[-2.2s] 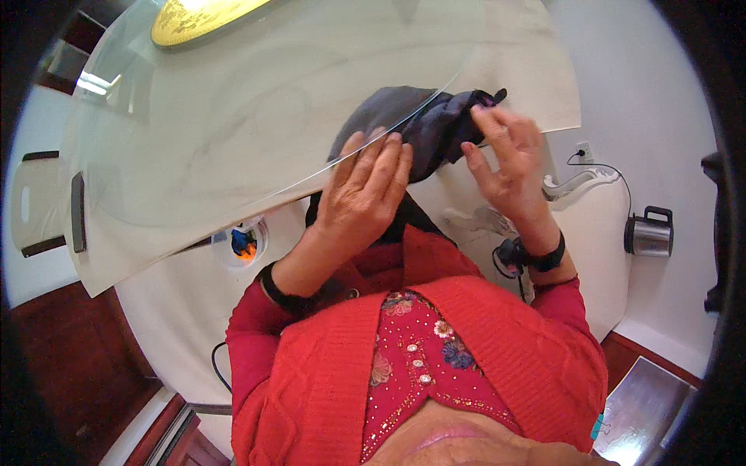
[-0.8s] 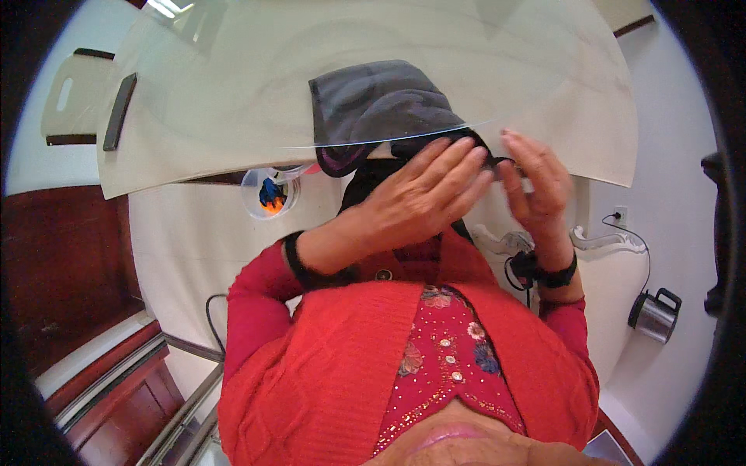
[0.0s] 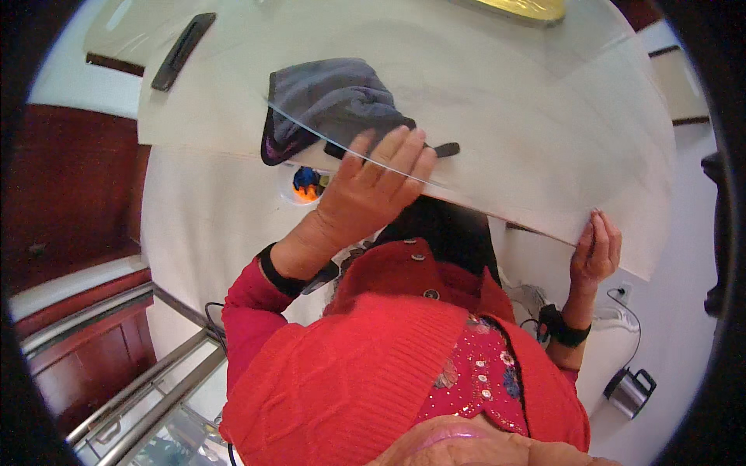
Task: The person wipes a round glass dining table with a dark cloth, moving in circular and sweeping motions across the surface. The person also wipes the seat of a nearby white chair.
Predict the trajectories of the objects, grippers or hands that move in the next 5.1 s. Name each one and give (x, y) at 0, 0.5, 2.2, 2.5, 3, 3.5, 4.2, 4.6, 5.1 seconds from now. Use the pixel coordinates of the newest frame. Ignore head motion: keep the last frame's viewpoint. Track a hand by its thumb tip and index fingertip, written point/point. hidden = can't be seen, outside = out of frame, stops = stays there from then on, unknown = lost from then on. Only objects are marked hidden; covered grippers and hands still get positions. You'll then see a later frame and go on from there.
dark grey cleaning cloth: (336, 107) (195, 112) (551, 293) (570, 305) (649, 222) (652, 198) (656, 124) (633, 149) (579, 184)
left hand: (411, 179)/(426, 153) (275, 166)/(260, 112) (523, 281)/(572, 264) (551, 291)/(585, 291) (441, 222)/(455, 207) (343, 161)/(343, 124) (328, 191)/(323, 150) (335, 171)/(335, 131) (340, 145)/(344, 110)
right hand: (592, 223)/(597, 212) (594, 224)/(598, 213) (542, 311)/(582, 256) (566, 313)/(597, 286) (636, 261)/(654, 246) (646, 205)/(653, 191) (654, 137)/(650, 112) (629, 185)/(629, 154) (553, 222)/(571, 199)

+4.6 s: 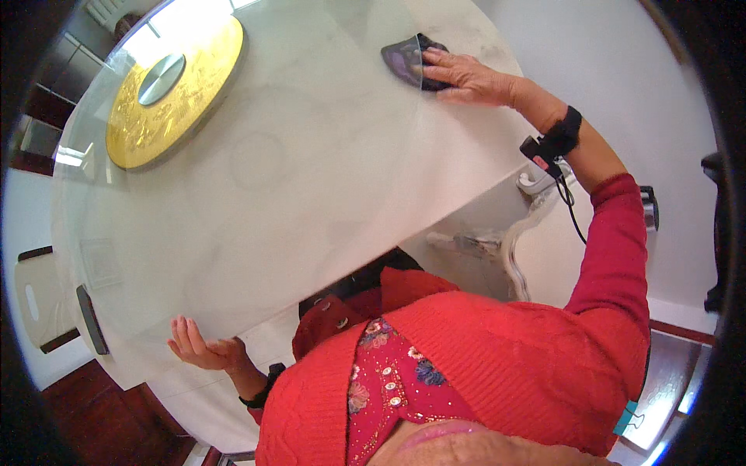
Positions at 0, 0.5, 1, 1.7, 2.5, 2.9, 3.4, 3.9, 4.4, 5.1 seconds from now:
dark grey cleaning cloth: (415, 63) (355, 185) (515, 111) (296, 260) (450, 166) (283, 255) (306, 246) (189, 327) (153, 322) (147, 316)
left hand: (207, 343)/(188, 321) (195, 329)/(179, 308) (200, 332)/(178, 309) (203, 329)/(182, 306) (209, 317)/(188, 303) (333, 325)/(338, 319) (342, 266)/(324, 247) (200, 324)/(166, 317) (133, 314)/(109, 309) (174, 323)/(138, 316)
right hand: (439, 97)/(416, 71) (367, 233)/(361, 204) (509, 130)/(516, 116) (326, 288)/(307, 280) (461, 191)/(454, 175) (324, 280)/(291, 265) (402, 213)/(386, 206) (413, 179)/(403, 172) (412, 188)/(401, 181) (404, 195)/(393, 188)

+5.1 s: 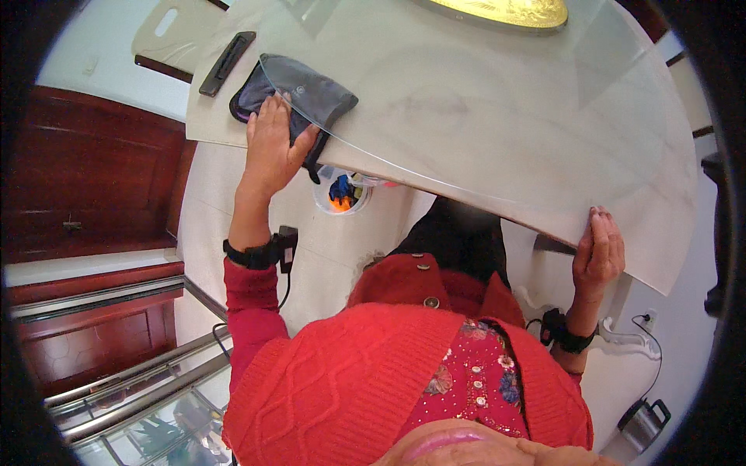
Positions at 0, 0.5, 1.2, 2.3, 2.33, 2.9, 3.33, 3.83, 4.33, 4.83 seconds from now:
dark grey cleaning cloth: (297, 103) (313, 114) (258, 129) (546, 191) (546, 191) (646, 251) (669, 229) (665, 183) (646, 197) (604, 179)
left hand: (317, 130)/(285, 96) (322, 157)/(303, 118) (265, 137)/(251, 109) (494, 242)/(520, 225) (484, 236)/(506, 221) (324, 152)/(319, 136) (321, 159)/(316, 138) (327, 167)/(322, 146) (336, 157)/(336, 136) (347, 155)/(346, 133)
right hand: (594, 225)/(595, 212) (598, 226)/(599, 213) (591, 224)/(594, 211) (500, 252)/(528, 205) (500, 251)/(530, 203) (648, 245)/(665, 228) (667, 204)/(678, 192) (661, 164)/(663, 150) (656, 194)/(664, 172) (610, 213)/(623, 177)

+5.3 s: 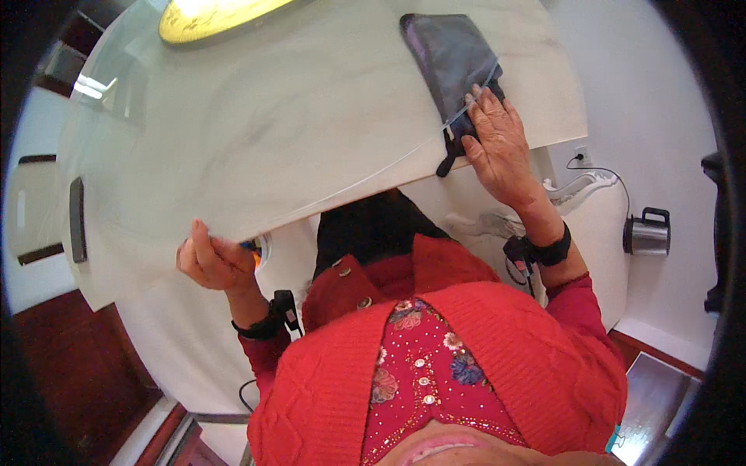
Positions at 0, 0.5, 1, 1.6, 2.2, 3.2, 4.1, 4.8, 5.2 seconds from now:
dark grey cleaning cloth: (457, 75) (397, 96) (529, 65) (450, 102) (522, 95) (460, 88) (263, 174) (537, 66) (455, 83)
left hand: (209, 241)/(196, 221) (203, 241)/(191, 221) (204, 245)/(187, 228) (194, 241)/(183, 224) (184, 249)/(170, 229) (218, 226)/(199, 212) (200, 244)/(182, 227) (191, 249)/(174, 236) (203, 244)/(188, 229)
right hand: (459, 145)/(466, 103) (459, 153)/(458, 119) (553, 87)/(556, 65) (464, 151)/(451, 108) (523, 130)/(527, 106) (488, 130)/(483, 98) (295, 229)/(271, 195) (547, 88)/(551, 71) (471, 116)/(473, 78)

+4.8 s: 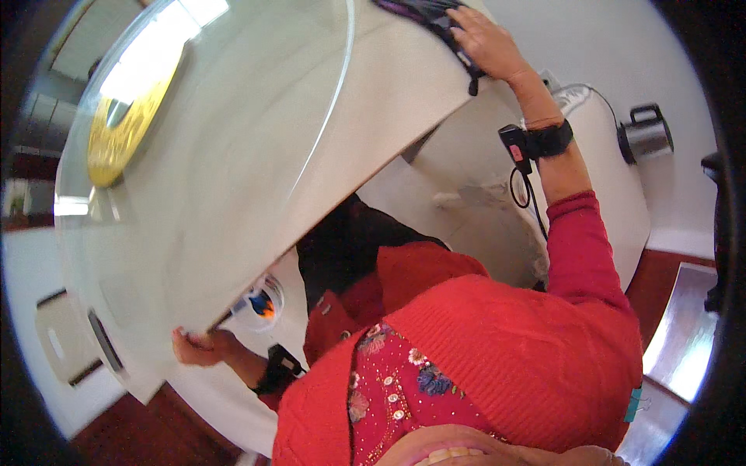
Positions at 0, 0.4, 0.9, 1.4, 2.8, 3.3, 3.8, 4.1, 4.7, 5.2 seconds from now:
dark grey cleaning cloth: (431, 19) (331, 97) (210, 269) (214, 258) (296, 154) (239, 195) (417, 41) (369, 59) (261, 182) (289, 183)
left hand: (190, 336)/(175, 330) (196, 330)/(179, 324) (204, 318)/(183, 314) (215, 313)/(195, 305) (196, 315)/(164, 304) (249, 281)/(221, 246) (177, 326)/(156, 304) (203, 319)/(161, 304) (226, 299)/(186, 287) (241, 289)/(213, 260)
right hand: (453, 36)/(450, 15) (361, 121)/(348, 80) (265, 316)/(217, 275) (272, 280)/(223, 248) (351, 204)/(334, 141) (307, 241)/(281, 203) (469, 49)/(459, 23) (418, 82)/(399, 51) (300, 244)/(283, 175) (342, 196)/(324, 160)

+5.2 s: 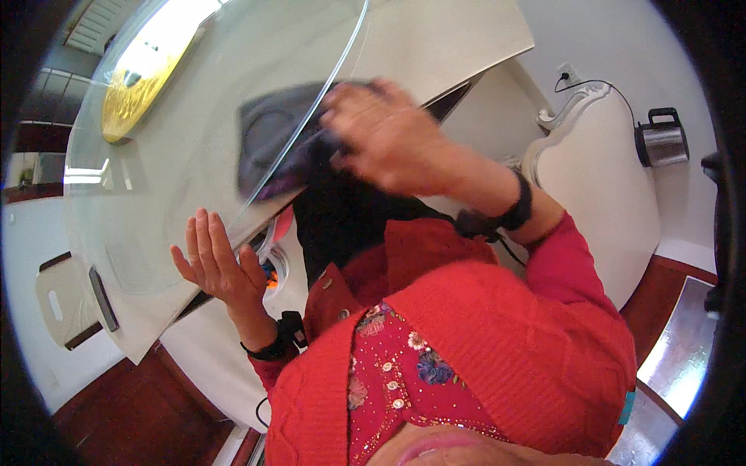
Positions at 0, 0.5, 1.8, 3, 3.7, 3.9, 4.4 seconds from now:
dark grey cleaning cloth: (297, 137) (318, 96) (145, 303) (186, 219) (302, 107) (301, 113) (458, 29)
left hand: (239, 243)/(212, 212) (406, 219)/(391, 172) (179, 303)/(156, 284) (261, 245)/(189, 217) (389, 138)/(322, 91) (379, 165)/(330, 121) (168, 283)/(145, 279)
right hand: (350, 155)/(334, 116) (362, 155)/(348, 104) (443, 36)/(435, 24) (406, 56)/(405, 45) (370, 127)/(352, 104) (347, 134)/(332, 112) (463, 22)/(458, 5)

